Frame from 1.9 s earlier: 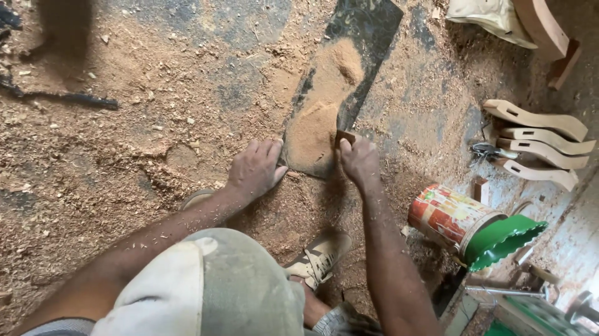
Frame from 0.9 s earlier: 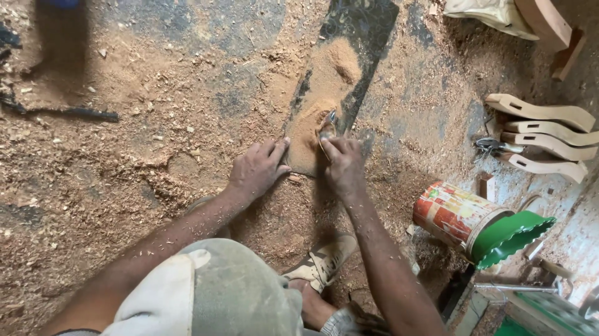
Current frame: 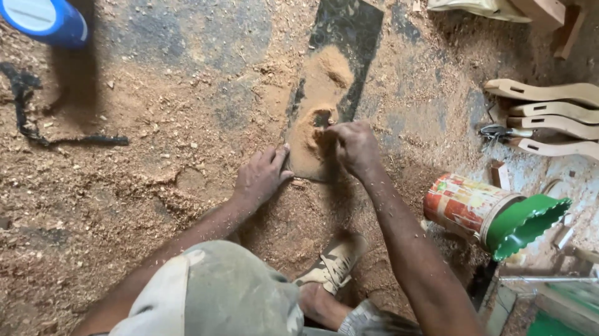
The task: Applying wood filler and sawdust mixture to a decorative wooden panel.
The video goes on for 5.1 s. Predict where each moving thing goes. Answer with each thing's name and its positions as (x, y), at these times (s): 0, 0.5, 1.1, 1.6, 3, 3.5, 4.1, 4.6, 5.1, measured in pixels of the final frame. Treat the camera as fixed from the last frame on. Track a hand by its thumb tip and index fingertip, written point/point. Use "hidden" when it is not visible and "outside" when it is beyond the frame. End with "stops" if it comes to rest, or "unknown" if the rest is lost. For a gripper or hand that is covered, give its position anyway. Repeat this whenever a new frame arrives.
small flat scraper: (324, 132) (330, 135) (312, 132) (320, 132) (335, 136) (342, 152) (315, 147) (343, 132) (342, 160)
dark rectangular mixing board: (333, 89) (332, 89) (334, 88) (333, 89) (352, 109) (355, 114) (355, 111) (353, 113) (358, 115)
left hand: (291, 176)/(282, 147) (291, 176)/(282, 147) (294, 177)/(285, 146) (293, 176)/(285, 145) (290, 172)/(292, 153) (284, 163)/(292, 150) (282, 164)/(292, 148) (290, 167)/(292, 150) (287, 164)/(292, 153)
right hand: (330, 140)/(327, 137) (333, 142)/(330, 136) (320, 142)/(311, 132) (325, 141)/(324, 131) (345, 144)/(344, 134) (356, 167)/(348, 157) (326, 158)/(311, 144) (346, 131)/(338, 129) (348, 161)/(341, 166)

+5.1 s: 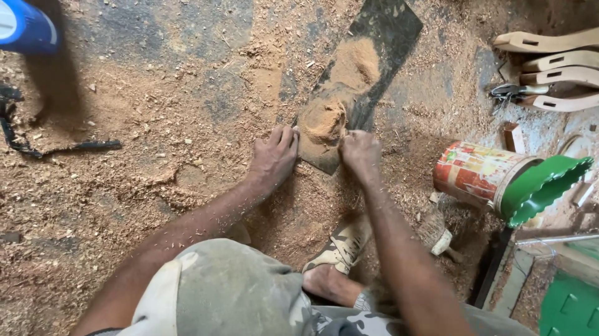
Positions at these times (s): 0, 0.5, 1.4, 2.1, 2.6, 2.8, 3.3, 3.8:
small flat scraper: (343, 133) (336, 128) (336, 118) (335, 121) (336, 129) (340, 129) (338, 113) (353, 110)
right hand: (350, 134)/(343, 140) (349, 126)/(343, 127) (332, 122)/(339, 109) (345, 131)/(337, 125) (333, 142)/(334, 132) (344, 142)/(339, 130) (344, 121)/(334, 112) (353, 114)/(348, 112)

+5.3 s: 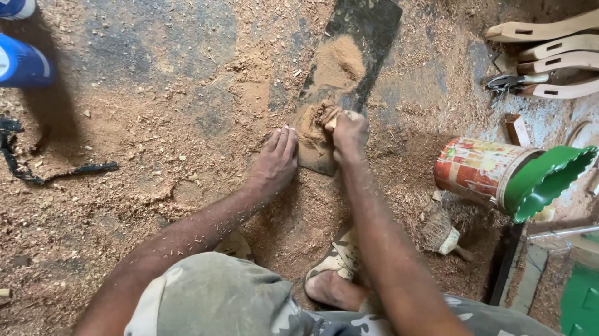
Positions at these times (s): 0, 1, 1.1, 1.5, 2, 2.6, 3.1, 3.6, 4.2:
small flat scraper: (330, 119) (321, 130) (311, 135) (331, 109) (342, 108) (338, 123) (324, 124) (324, 129) (325, 129)
right hand: (343, 117)/(345, 117) (343, 136)/(320, 137) (330, 148)/(311, 146) (349, 116)/(332, 115) (350, 113)/(340, 106) (349, 119)/(345, 115) (322, 135)/(323, 126) stops

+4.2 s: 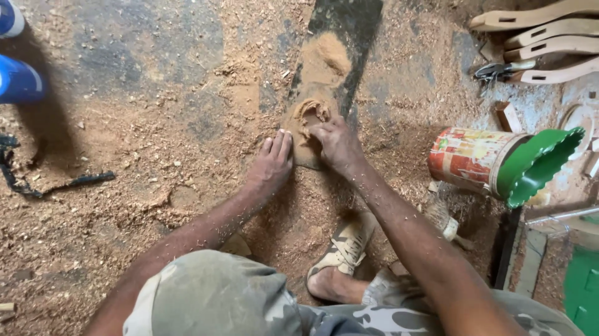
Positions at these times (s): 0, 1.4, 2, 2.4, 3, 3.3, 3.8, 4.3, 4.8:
small flat scraper: (313, 127) (322, 124) (317, 125) (326, 99) (317, 135) (306, 102) (310, 129) (317, 132) (317, 105)
dark rectangular mixing board: (332, 77) (327, 77) (326, 79) (329, 82) (325, 83) (327, 81) (324, 76) (324, 80) (320, 83)
right hand: (311, 133)/(309, 127) (326, 123)/(327, 128) (325, 124)/(321, 121) (338, 102)/(335, 96) (324, 152)/(321, 136) (312, 106)/(308, 95) (319, 138)/(308, 134) (319, 140)/(318, 131) (320, 94)/(318, 93)

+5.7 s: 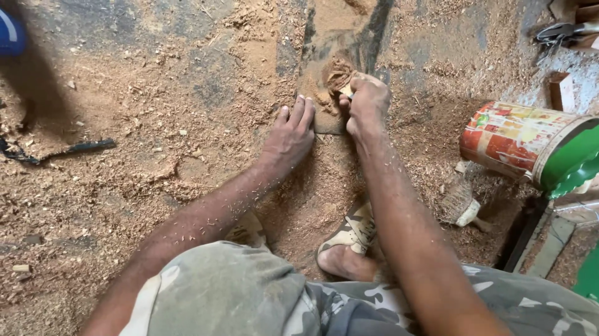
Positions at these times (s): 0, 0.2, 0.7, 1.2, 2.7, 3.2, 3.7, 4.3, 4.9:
small flat scraper: (346, 89) (347, 67) (344, 94) (339, 85) (367, 108) (359, 89) (350, 115) (353, 116) (356, 88)
dark rectangular mixing board: (343, 45) (336, 43) (339, 40) (340, 43) (325, 36) (323, 37) (321, 38) stops
left hand: (303, 125)/(301, 111) (306, 124)/(303, 107) (305, 125)/(304, 111) (303, 124)/(304, 109) (276, 7)/outside unknown
right hand: (358, 82)/(359, 78) (358, 74)/(359, 55) (354, 108)/(344, 96) (341, 91)/(334, 84) (378, 115)/(376, 104) (368, 93)/(372, 86) (350, 127)/(351, 111) (358, 115)/(357, 125) (364, 96)/(367, 84)

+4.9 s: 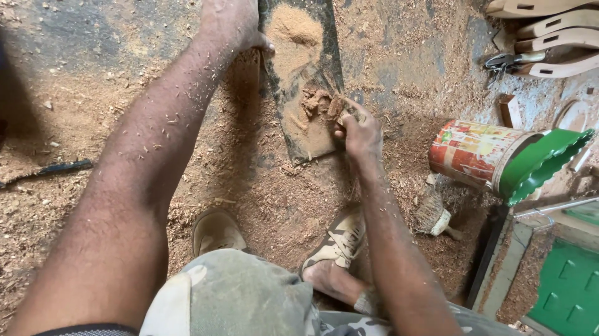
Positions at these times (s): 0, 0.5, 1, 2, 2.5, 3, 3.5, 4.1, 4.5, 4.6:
small flat scraper: (340, 112) (317, 137) (315, 125) (313, 88) (318, 127) (327, 97) (318, 136) (349, 113) (344, 121) (346, 121)
left hand: (269, 50)/(249, 1) (272, 56)/outside (272, 49)/outside (259, 29)/outside (267, 46)/outside (269, 51)/outside (265, 29)/(251, 13) (272, 45)/outside (271, 46)/(254, 9) (270, 47)/(253, 12)
right hand: (348, 119)/(350, 107) (319, 136)/(315, 129) (320, 125)/(313, 124) (322, 91)/(312, 88) (318, 129)/(313, 126) (335, 108)/(331, 97) (316, 146)/(315, 138) (355, 118)/(361, 107) (344, 141)/(363, 124) (314, 162)/(331, 138)

